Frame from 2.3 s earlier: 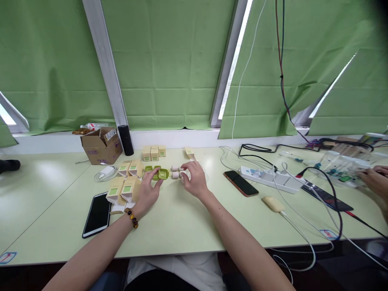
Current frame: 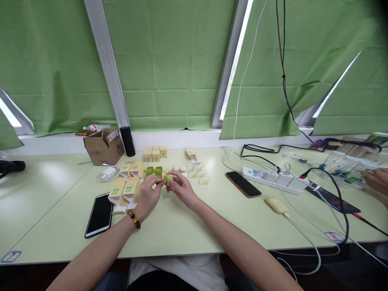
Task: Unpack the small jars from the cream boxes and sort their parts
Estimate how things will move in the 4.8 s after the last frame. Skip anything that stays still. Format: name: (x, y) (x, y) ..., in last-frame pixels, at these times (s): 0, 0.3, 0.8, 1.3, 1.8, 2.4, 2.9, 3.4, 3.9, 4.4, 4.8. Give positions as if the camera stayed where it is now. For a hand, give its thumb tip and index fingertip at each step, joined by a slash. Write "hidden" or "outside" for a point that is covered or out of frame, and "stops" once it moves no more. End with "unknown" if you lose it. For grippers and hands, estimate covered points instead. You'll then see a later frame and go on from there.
green translucent jar shell: (168, 179) (168, 180) (171, 175) (169, 179) (169, 177) (170, 182) (170, 181) (169, 178) (162, 174) (157, 171) (156, 171)
left hand: (164, 180)/(165, 183) (164, 181)/(165, 184) (162, 180)/(162, 173) (164, 182)/(165, 177) (167, 183)/(166, 173) (166, 185)/(171, 175) (165, 185)/(170, 173) (164, 183)/(168, 172) (161, 179)/(162, 168) (158, 175)/(155, 166) (155, 171)/(153, 169)
right hand: (170, 179)/(167, 174) (168, 181)/(167, 175) (171, 181)/(173, 170) (169, 184)/(171, 174) (173, 183)/(170, 174) (175, 180)/(171, 180) (174, 180)/(171, 182) stops

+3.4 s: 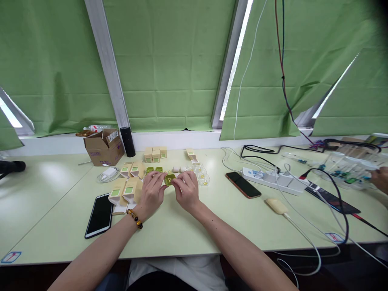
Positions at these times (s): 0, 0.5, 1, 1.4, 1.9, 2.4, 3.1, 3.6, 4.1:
green translucent jar shell: (169, 179) (163, 174) (157, 171) (156, 171) (156, 171) (159, 173) (158, 176) (159, 185) (158, 185)
left hand: (164, 184)/(169, 173) (161, 180)/(162, 169) (159, 176)/(155, 167) (156, 171)/(153, 169) (153, 170)/(155, 173) (153, 171)/(157, 177) (157, 178)/(160, 180) (157, 188)/(154, 195) (155, 187)/(155, 194)
right hand: (174, 181)/(171, 183) (175, 181)/(171, 184) (176, 179)/(171, 182) (177, 180)/(173, 184) (174, 182)/(172, 184) (175, 190)/(173, 192) (169, 201)/(168, 204) stops

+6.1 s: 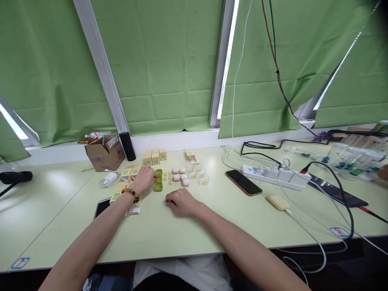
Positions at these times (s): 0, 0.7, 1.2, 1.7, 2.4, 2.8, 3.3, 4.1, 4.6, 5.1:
cream box with green label: (162, 154) (162, 154) (162, 154) (162, 154) (162, 154) (162, 154) (165, 155) (167, 152) (171, 180) (170, 181)
right hand: (169, 203)/(168, 205) (169, 203)/(168, 205) (162, 203)/(160, 196) (161, 202)/(160, 193) (163, 203)/(165, 202) (164, 204)/(164, 203) (163, 204)/(164, 203) (165, 202)/(163, 197) (176, 190)/(174, 168) (173, 190)/(173, 172)

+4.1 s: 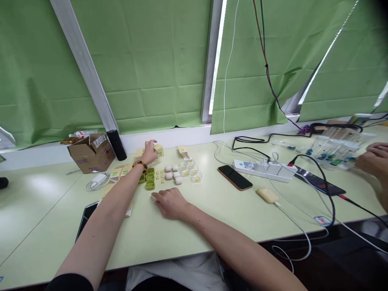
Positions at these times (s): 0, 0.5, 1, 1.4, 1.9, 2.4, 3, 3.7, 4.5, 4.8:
cream box with green label: (158, 150) (160, 181) (159, 182) (160, 182) (153, 180) (156, 184) (156, 183) (159, 183) stops
left hand: (159, 153)/(157, 143) (156, 175)/(152, 164) (159, 187)/(161, 173) (157, 185)/(160, 174) (157, 186)/(155, 172) (152, 190)/(156, 178) (156, 188)/(156, 176) (158, 188)/(160, 178) (158, 188)/(160, 178) (157, 188)/(161, 174)
right hand: (158, 202)/(155, 198) (168, 190)/(164, 167) (165, 190)/(164, 171) (166, 190)/(164, 171) (165, 188)/(167, 166) (163, 189)/(163, 171) (160, 190)/(163, 174) (164, 188)/(163, 171) (180, 172)/(177, 165) (183, 175)/(172, 173)

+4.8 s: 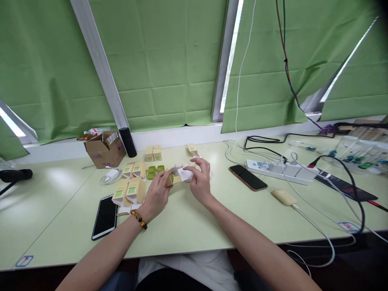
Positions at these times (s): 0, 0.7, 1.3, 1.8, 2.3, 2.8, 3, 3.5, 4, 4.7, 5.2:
cream box with green label: (175, 176) (171, 175) (169, 178) (160, 168) (162, 167) (167, 173) (171, 175) stops
green jar with clear cover: hidden (170, 176) (175, 176) (180, 176) (174, 194) stops
left hand: (168, 185)/(172, 170) (164, 184)/(168, 167) (163, 185)/(177, 173) (156, 176)/(156, 161) (154, 170)/(159, 164) (159, 172)/(167, 169) (162, 174)/(167, 169) (168, 182)/(165, 167) (169, 181)/(166, 169) (171, 189)/(168, 169) (170, 184)/(171, 172)
right hand: (195, 172)/(183, 170) (184, 182)/(179, 186) (179, 177)/(179, 180) (183, 169)/(186, 173) (178, 187)/(176, 188) (177, 175)/(174, 175) (177, 176)/(170, 175) (179, 172)/(174, 172) stops

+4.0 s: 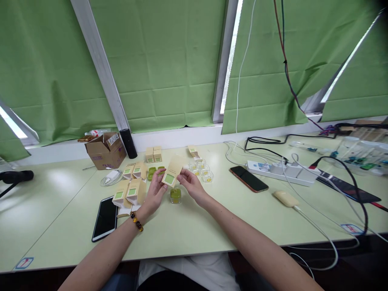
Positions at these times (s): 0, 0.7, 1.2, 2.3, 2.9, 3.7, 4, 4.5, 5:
cream box with green label: (172, 174) (173, 175) (173, 174) (175, 178) (175, 178) (172, 175) (171, 174) (169, 187) (168, 184)
left hand: (169, 183)/(167, 170) (171, 191)/(169, 171) (171, 186)/(172, 174) (175, 189)/(170, 173) (169, 181)/(170, 185) (166, 179)/(164, 182) (165, 179)/(164, 176) (162, 182)/(161, 183) (162, 183)/(160, 181)
right hand: (177, 175)/(175, 173) (178, 174)/(176, 172) (178, 174)/(177, 171) (179, 174)/(175, 174) (178, 175)/(178, 174) (178, 177)/(183, 182) (178, 177)/(179, 180) (183, 183)/(180, 175) (182, 177)/(184, 167)

